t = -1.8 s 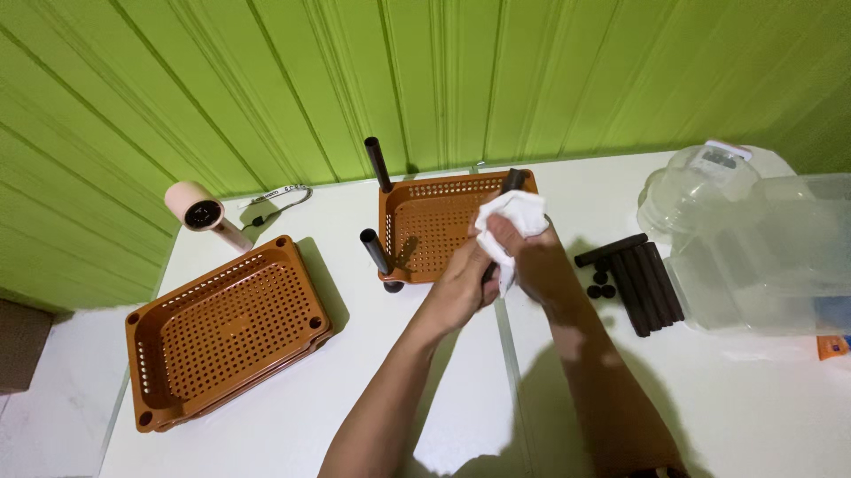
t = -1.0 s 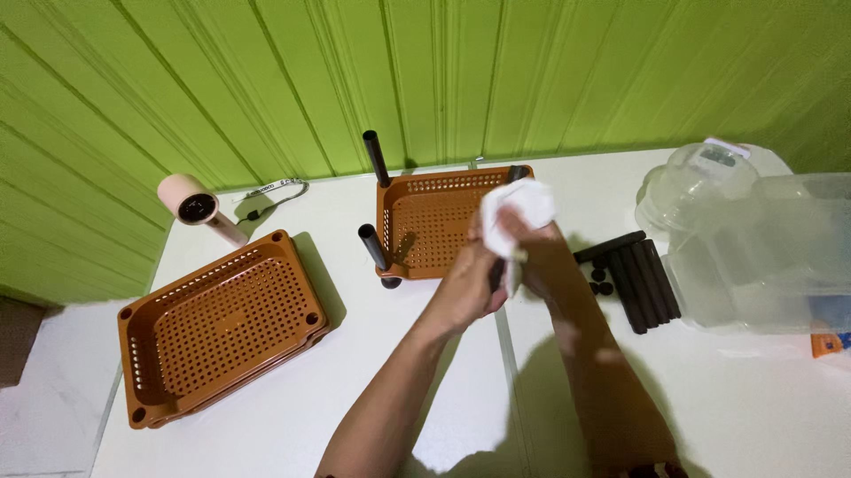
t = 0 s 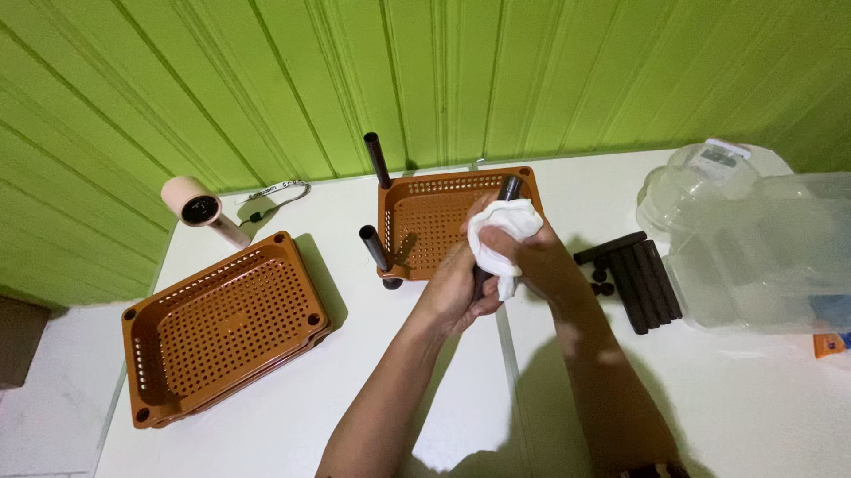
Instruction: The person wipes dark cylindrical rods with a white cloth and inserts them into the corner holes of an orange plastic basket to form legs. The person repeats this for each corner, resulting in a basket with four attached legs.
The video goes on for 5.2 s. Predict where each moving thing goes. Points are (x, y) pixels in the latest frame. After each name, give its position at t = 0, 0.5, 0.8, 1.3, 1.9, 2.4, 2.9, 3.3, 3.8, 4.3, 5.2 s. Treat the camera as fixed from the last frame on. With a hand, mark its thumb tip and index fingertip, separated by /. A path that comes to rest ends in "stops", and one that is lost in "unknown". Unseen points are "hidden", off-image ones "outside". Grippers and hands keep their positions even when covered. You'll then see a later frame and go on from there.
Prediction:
dark cylindrical rod: (495, 236) (492, 236) (487, 231) (495, 236) (459, 222) (516, 220) (477, 199) (511, 219) (515, 231) (530, 242) (546, 243)
white cloth: (504, 234) (510, 229) (503, 239) (552, 200) (485, 222) (501, 219) (587, 179) (492, 224) hidden hidden hidden
left hand: (479, 230)/(504, 259) (482, 236)/(496, 269) (475, 226)/(488, 262) (470, 224)/(505, 240) (431, 209)/(429, 188) (481, 235)/(482, 216) (445, 217)/(441, 206) (478, 235)/(477, 222) (479, 243)/(479, 225) (489, 254)/(487, 232) (496, 266)/(497, 249)
right hand: (495, 219)/(484, 223) (502, 221)/(485, 226) (492, 231)/(488, 229) (553, 178)/(507, 195) (480, 216)/(481, 228) (501, 204)/(506, 220) (586, 182)/(604, 178) (486, 222)/(484, 211) (520, 207)/(517, 227) (509, 217)/(515, 237) (520, 215)/(526, 242)

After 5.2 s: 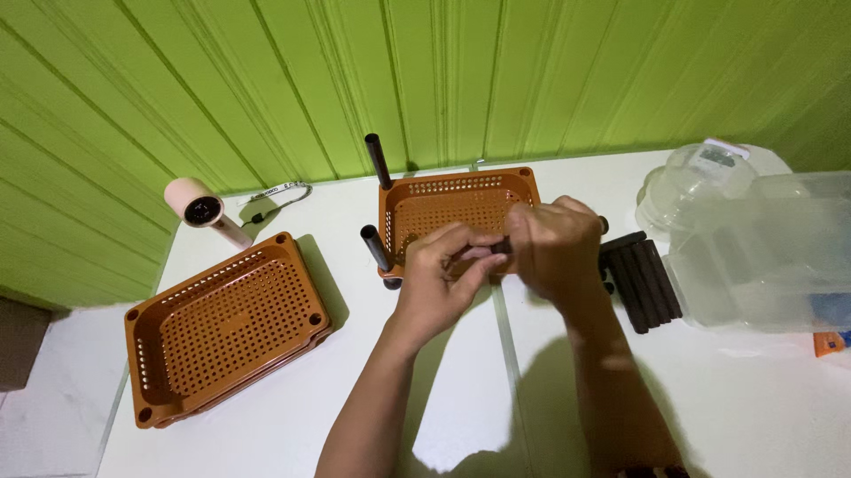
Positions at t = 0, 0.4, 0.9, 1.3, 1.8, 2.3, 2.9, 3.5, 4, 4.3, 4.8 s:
dark cylindrical rod: (545, 238) (539, 241) (524, 234) (528, 232) (508, 237) (498, 236) (478, 186) (588, 164) (568, 128) (539, 130) (535, 132)
white cloth: hidden hidden hidden hidden (579, 221) (580, 226) (581, 230) (578, 223) (583, 141) (553, 135) (549, 136)
left hand: (495, 261)/(496, 244) (496, 260)/(500, 243) (477, 244)/(470, 231) (483, 240)/(478, 241) (453, 224)/(452, 244) (448, 223)/(447, 267) (432, 211)/(447, 246) (463, 217)/(460, 247) (530, 207)/(497, 184) (546, 220)/(506, 177) (544, 222)/(501, 184)
right hand: (519, 210)/(525, 237) (518, 212)/(514, 239) (524, 202)/(521, 228) (520, 201)/(526, 229) (495, 210)/(501, 225) (514, 198)/(515, 212) (594, 168)/(585, 164) (586, 162)/(575, 164) (556, 133)/(557, 130) (530, 134)/(533, 128) (526, 140)/(530, 135)

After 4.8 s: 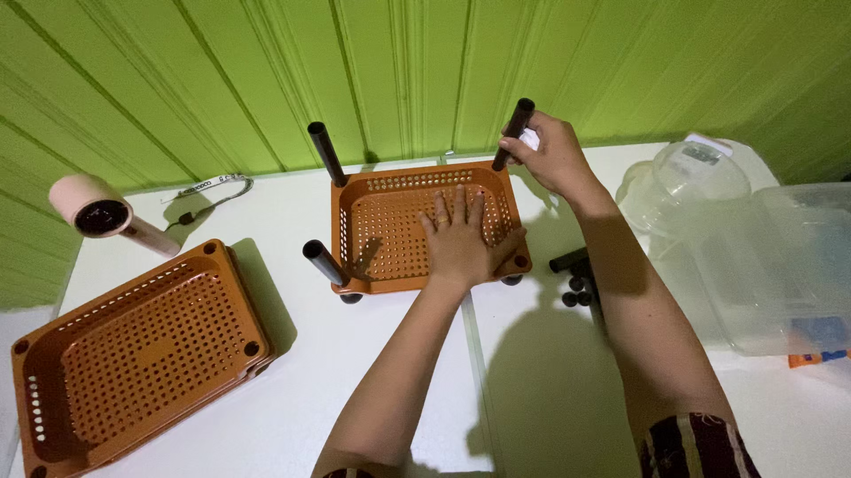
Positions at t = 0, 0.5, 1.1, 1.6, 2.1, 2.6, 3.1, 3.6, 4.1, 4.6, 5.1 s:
dark cylindrical rod: (513, 133) (508, 136) (507, 137) (508, 163) (500, 154) (506, 165) (519, 186) stops
white cloth: (529, 138) (523, 141) (527, 138) (528, 166) (521, 155) (527, 170) (541, 192) stops
orange plastic basket with legs: (428, 227) (428, 227) (428, 227) (428, 227) (425, 245) (423, 259) (435, 282) stops
left hand: (523, 239)/(473, 191) (519, 236)/(509, 193) (519, 239)/(508, 195) (527, 255)/(512, 216) (517, 249)/(505, 210) (522, 269)/(510, 223) (537, 294)/(520, 246) stops
right hand: (503, 142)/(507, 136) (492, 150)/(506, 142) (499, 146)/(501, 134) (506, 161)/(501, 143) (490, 155)/(503, 151) (503, 175)/(501, 154) (516, 192)/(512, 177) (517, 193)/(511, 175) (508, 195)/(514, 182) (505, 193)/(515, 188) (504, 194)/(513, 192)

